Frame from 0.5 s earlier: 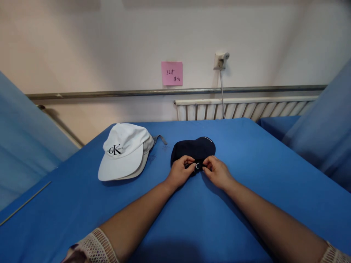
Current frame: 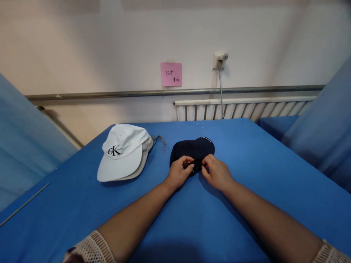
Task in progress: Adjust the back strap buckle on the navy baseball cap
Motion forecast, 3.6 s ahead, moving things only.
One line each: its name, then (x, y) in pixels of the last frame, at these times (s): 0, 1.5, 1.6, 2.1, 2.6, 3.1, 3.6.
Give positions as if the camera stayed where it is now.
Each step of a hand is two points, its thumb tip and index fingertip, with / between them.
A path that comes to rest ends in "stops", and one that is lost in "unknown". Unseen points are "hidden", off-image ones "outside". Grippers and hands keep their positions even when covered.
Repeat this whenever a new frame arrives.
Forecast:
navy baseball cap: (192, 152) (195, 153) (195, 153) (197, 155) (197, 159) (196, 165) (198, 165)
left hand: (194, 165)/(194, 161) (194, 180)/(199, 168) (197, 184)/(200, 170) (189, 164)/(188, 156) (189, 160)/(189, 156) (182, 156)/(182, 152) (183, 161)/(188, 157)
right hand: (204, 167)/(203, 167) (214, 173)/(211, 173) (214, 175)/(210, 174) (201, 178)/(201, 179) (207, 162)/(204, 155) (209, 159)/(209, 162) (212, 159)/(214, 163)

